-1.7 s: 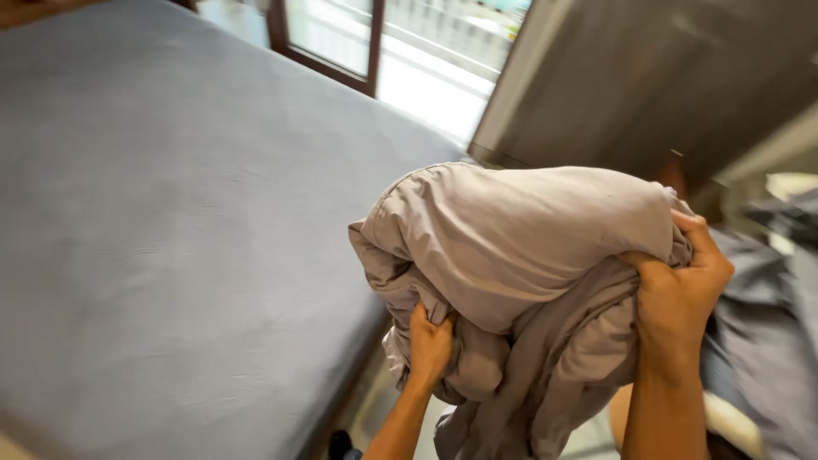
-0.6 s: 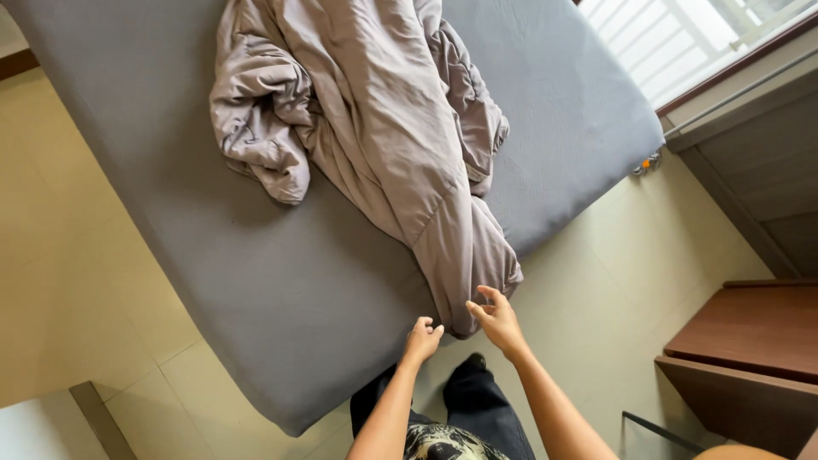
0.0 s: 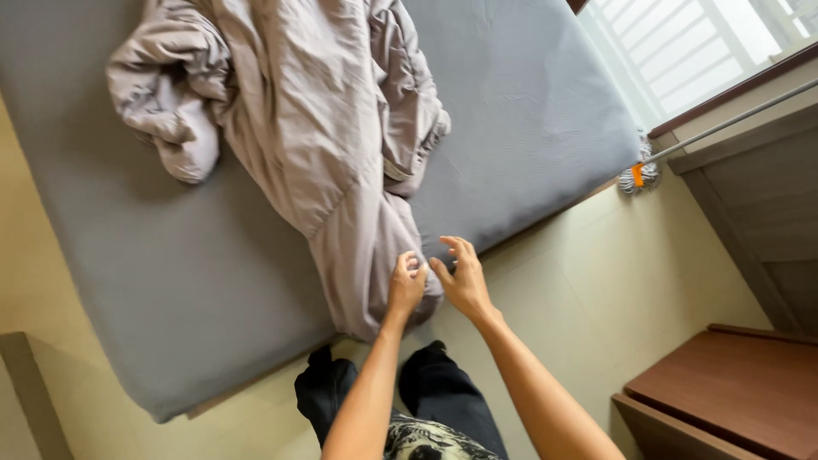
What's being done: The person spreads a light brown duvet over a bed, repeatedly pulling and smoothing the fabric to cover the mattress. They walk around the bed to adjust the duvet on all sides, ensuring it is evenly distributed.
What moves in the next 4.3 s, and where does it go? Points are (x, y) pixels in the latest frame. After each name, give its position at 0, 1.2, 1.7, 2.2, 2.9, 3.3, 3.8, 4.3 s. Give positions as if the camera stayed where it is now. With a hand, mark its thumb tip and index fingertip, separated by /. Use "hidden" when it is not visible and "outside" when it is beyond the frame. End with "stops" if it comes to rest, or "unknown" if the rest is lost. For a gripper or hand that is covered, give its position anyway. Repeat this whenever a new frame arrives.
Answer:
light brown duvet: (313, 134) (320, 116) (425, 83) (474, 90) (458, 106) (536, 91) (501, 133) (493, 146)
left hand: (424, 266)/(412, 255) (440, 118)/(431, 127) (621, 84)/(597, 90) (582, 167)/(574, 160) (564, 215)/(553, 206) (581, 218)/(571, 202) (603, 250)/(597, 241) (609, 268)/(595, 265)
right hand: (434, 262)/(444, 237) (505, 173)/(509, 148) (595, 113)/(590, 96) (701, 63)/(704, 51) (758, 98)/(757, 80) outside (737, 156)/(751, 150) (620, 212)/(614, 193)

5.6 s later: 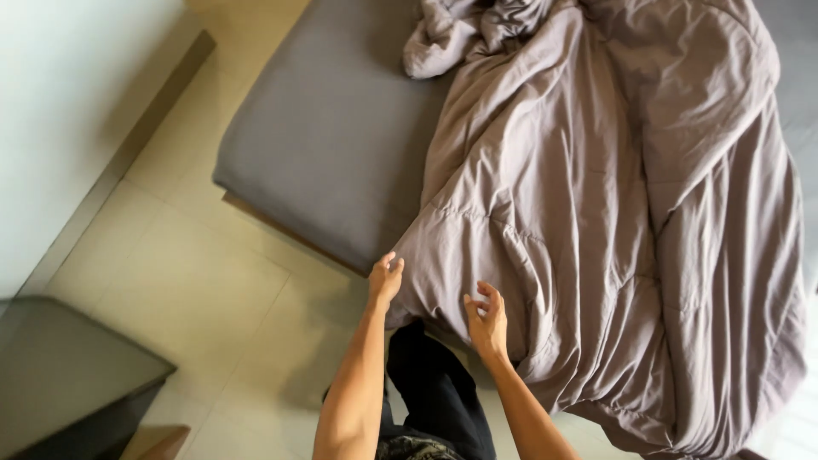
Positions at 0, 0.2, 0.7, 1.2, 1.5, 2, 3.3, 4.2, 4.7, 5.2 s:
light brown duvet: (607, 217) (607, 217) (568, 198) (544, 205) (533, 205) (519, 186) (408, 134) (379, 62) (483, 192) (483, 192)
left hand: (402, 262)/(392, 255) (426, 243)/(402, 223) (455, 253)/(447, 244) (456, 225)/(457, 242) (396, 188)/(394, 203) (361, 233)/(373, 234) (228, 98)/(242, 119) (154, 64)/(163, 59) outside outside
right hand: (466, 299)/(479, 285) (482, 292)/(497, 281) (394, 251)/(414, 258) (437, 306)/(437, 301) (425, 320)/(423, 318) (273, 259)/(323, 280) (149, 138)/(170, 133) (131, 52)/(158, 60) outside outside

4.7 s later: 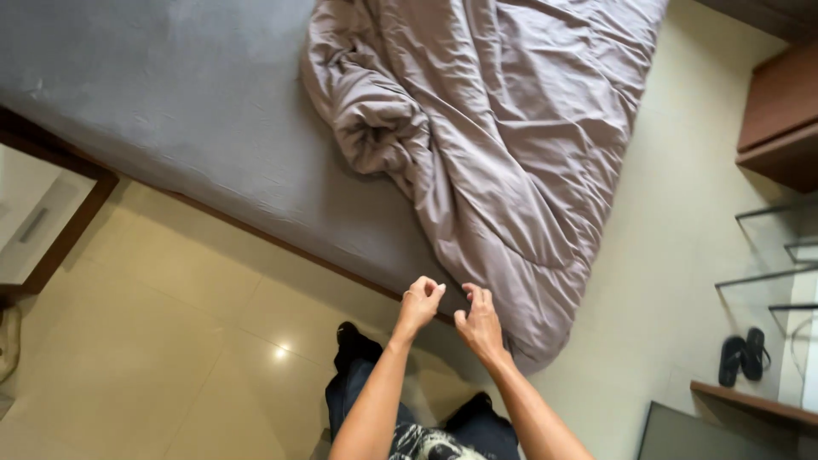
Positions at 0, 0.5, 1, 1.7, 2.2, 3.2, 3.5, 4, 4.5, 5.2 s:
light brown duvet: (492, 141) (492, 141) (492, 141) (451, 121) (451, 143) (378, 97) (405, 123) (380, 108) (337, 109) (355, 130)
left hand: (444, 288)/(438, 293) (371, 210)/(364, 209) (360, 145)/(346, 138) (261, 88)/(260, 91) (176, 152)/(184, 125) outside (70, 87)/(91, 79) (146, 86)/(167, 108) outside (129, 89)/(130, 67)
right hand: (463, 311)/(468, 286) (419, 255)/(424, 231) (408, 223)/(418, 207) (313, 197)/(344, 188) (216, 172)/(220, 138) (124, 97)/(146, 86) (58, 118)/(92, 91) (64, 87)/(74, 80) (25, 96)/(48, 104) (87, 119)/(97, 122)

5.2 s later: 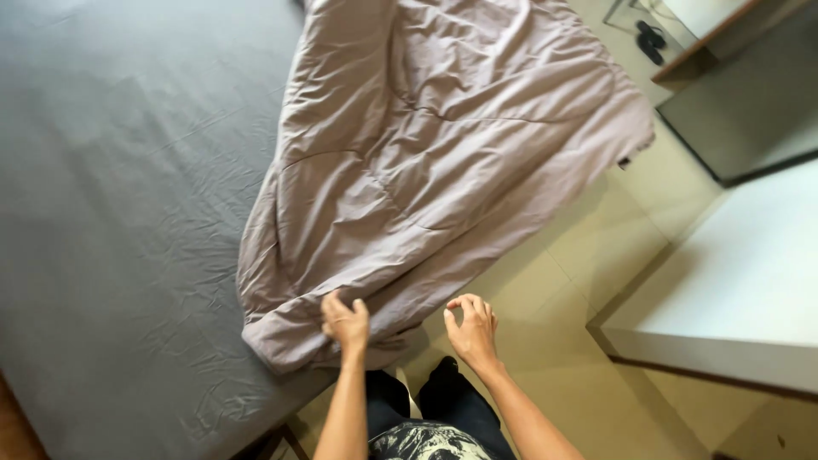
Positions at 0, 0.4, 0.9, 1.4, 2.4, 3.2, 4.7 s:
light brown duvet: (428, 160) (426, 138) (426, 138) (426, 138) (479, 166) (503, 181) (392, 91)
left hand: (356, 300)/(334, 289) (511, 300)/(501, 286) (538, 267)/(523, 259) (516, 204)/(509, 212) (544, 184)/(529, 176) (582, 250)/(576, 243) (322, 369)/(304, 386)
right hand: (445, 313)/(449, 307) (538, 302)/(543, 297) (611, 274)/(612, 271) (614, 194)/(613, 192) (584, 174)/(584, 169) (635, 211)/(636, 213) (437, 308)/(429, 298)

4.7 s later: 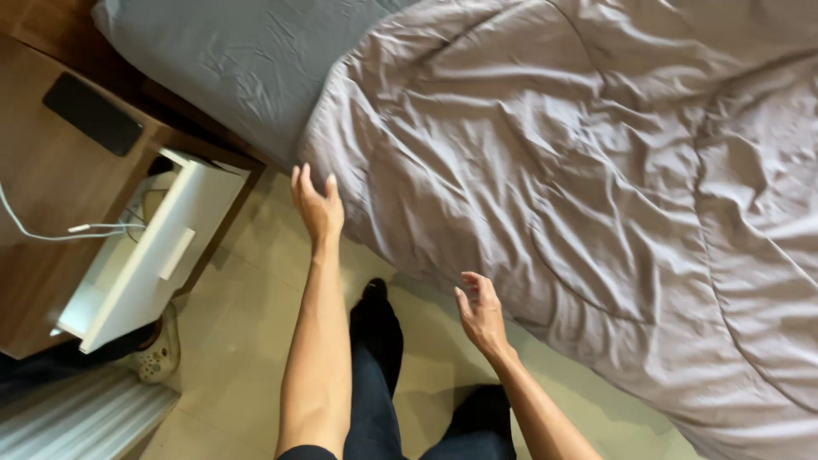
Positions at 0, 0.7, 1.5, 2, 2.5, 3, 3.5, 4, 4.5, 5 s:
left hand: (332, 177)/(305, 165) (311, 206)/(297, 193) outside unknown
right hand: (459, 288)/(467, 274) (437, 262)/(447, 247) outside outside outside outside outside outside outside outside

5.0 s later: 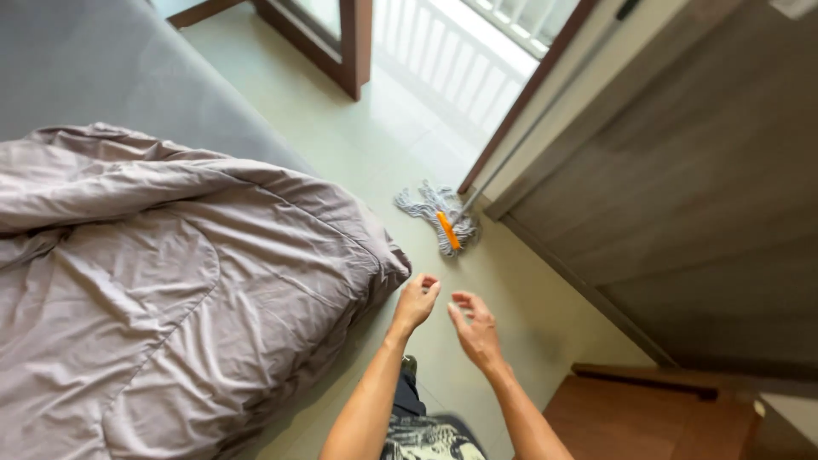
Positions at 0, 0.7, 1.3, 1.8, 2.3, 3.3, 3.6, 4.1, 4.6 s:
light brown duvet: (166, 294) (166, 294) (166, 294) (166, 294) (166, 294) (170, 277) (132, 228) (91, 209) (85, 191)
left hand: (439, 279)/(437, 277) (387, 153)/(384, 156) (301, 88)/(298, 94) (185, 38)/(181, 49) (163, 66)/(159, 83) (122, 88)/(118, 103) (82, 13)/(87, 15) outside outside
right hand: (449, 307)/(453, 298) (416, 135)/(411, 127) (310, 60)/(300, 46) outside outside (62, 5)/(57, 16) (65, 29)/(90, 50) outside outside

